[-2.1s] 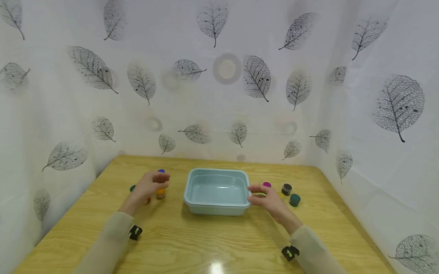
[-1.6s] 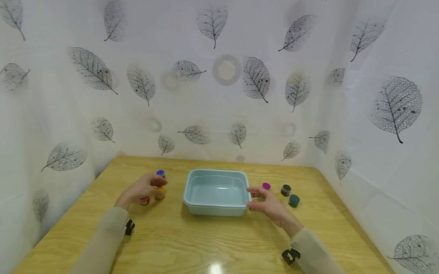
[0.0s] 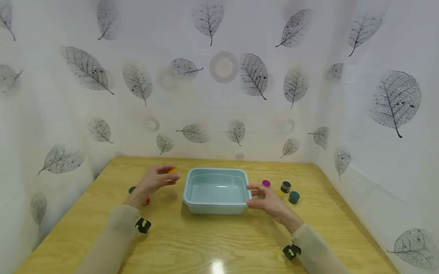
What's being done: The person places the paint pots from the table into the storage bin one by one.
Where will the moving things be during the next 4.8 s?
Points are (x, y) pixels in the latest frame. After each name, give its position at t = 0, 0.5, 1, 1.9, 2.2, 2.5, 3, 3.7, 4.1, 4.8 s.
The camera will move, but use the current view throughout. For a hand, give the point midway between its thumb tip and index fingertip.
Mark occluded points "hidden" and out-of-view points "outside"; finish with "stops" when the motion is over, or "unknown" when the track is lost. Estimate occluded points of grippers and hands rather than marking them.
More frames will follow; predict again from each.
orange-lidded paint pot: (172, 174) (190, 173) (204, 175) (222, 179) (225, 179) (229, 181) (228, 181) (230, 188) (232, 187) (234, 186)
left hand: (176, 172) (192, 172) (207, 176) (225, 181) (228, 181) (230, 182) (230, 182) (231, 189) stops

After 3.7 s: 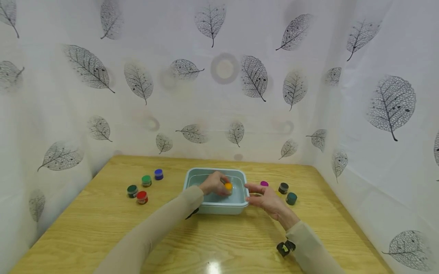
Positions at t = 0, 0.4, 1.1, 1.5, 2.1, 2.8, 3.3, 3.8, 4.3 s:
left hand: (230, 189) (232, 188) (229, 189) (228, 187) (223, 181) (204, 170) (189, 167) (178, 172) (165, 180)

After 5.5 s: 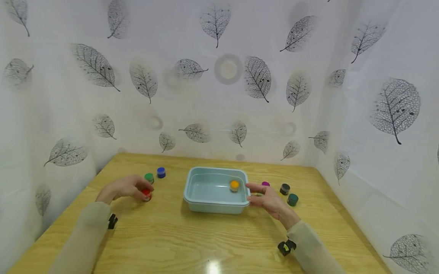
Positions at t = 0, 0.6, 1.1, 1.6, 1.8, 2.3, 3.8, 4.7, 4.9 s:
red-lidded paint pot: (146, 195) (149, 195) (159, 183) (168, 174) (173, 173) (182, 172) (215, 180) (224, 192) (226, 193)
left hand: (150, 195) (152, 196) (163, 185) (172, 176) (176, 175) (186, 172) (217, 182) (227, 194) (229, 195)

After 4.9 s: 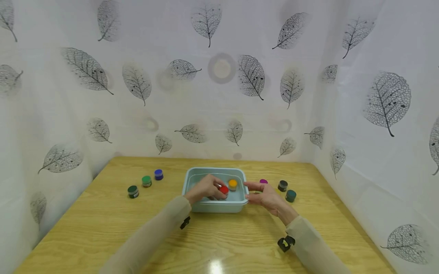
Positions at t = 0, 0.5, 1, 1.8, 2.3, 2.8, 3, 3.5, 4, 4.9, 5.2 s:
red-lidded paint pot: (224, 192) (228, 192) (229, 192) (232, 193) stops
left hand: (227, 194) (229, 195) (229, 195) (230, 193) (230, 193) (230, 190) (231, 187) (221, 179) (206, 171) (174, 162) (166, 164)

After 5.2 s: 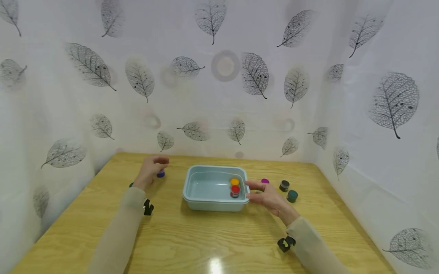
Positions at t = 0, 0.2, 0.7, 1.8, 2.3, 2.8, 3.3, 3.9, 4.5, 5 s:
blue-lidded paint pot: (160, 174) (160, 174) (160, 174) (163, 167) (165, 162) (176, 161) (187, 162) (204, 168) (215, 178) (221, 181)
left hand: (167, 162) (163, 162) (160, 165) (162, 165) (166, 160) (178, 161) (191, 161) (206, 169) (218, 180) (223, 182)

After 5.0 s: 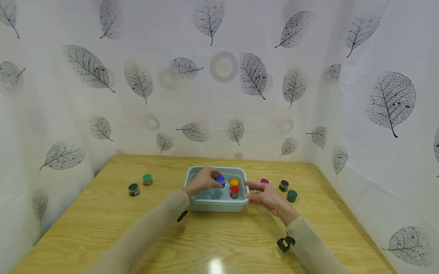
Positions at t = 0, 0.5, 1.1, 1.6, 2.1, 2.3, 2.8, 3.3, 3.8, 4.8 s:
left hand: (222, 183) (224, 187) (223, 190) (224, 187) (224, 187) (225, 187) (224, 185) (223, 177) (215, 167) (191, 165)

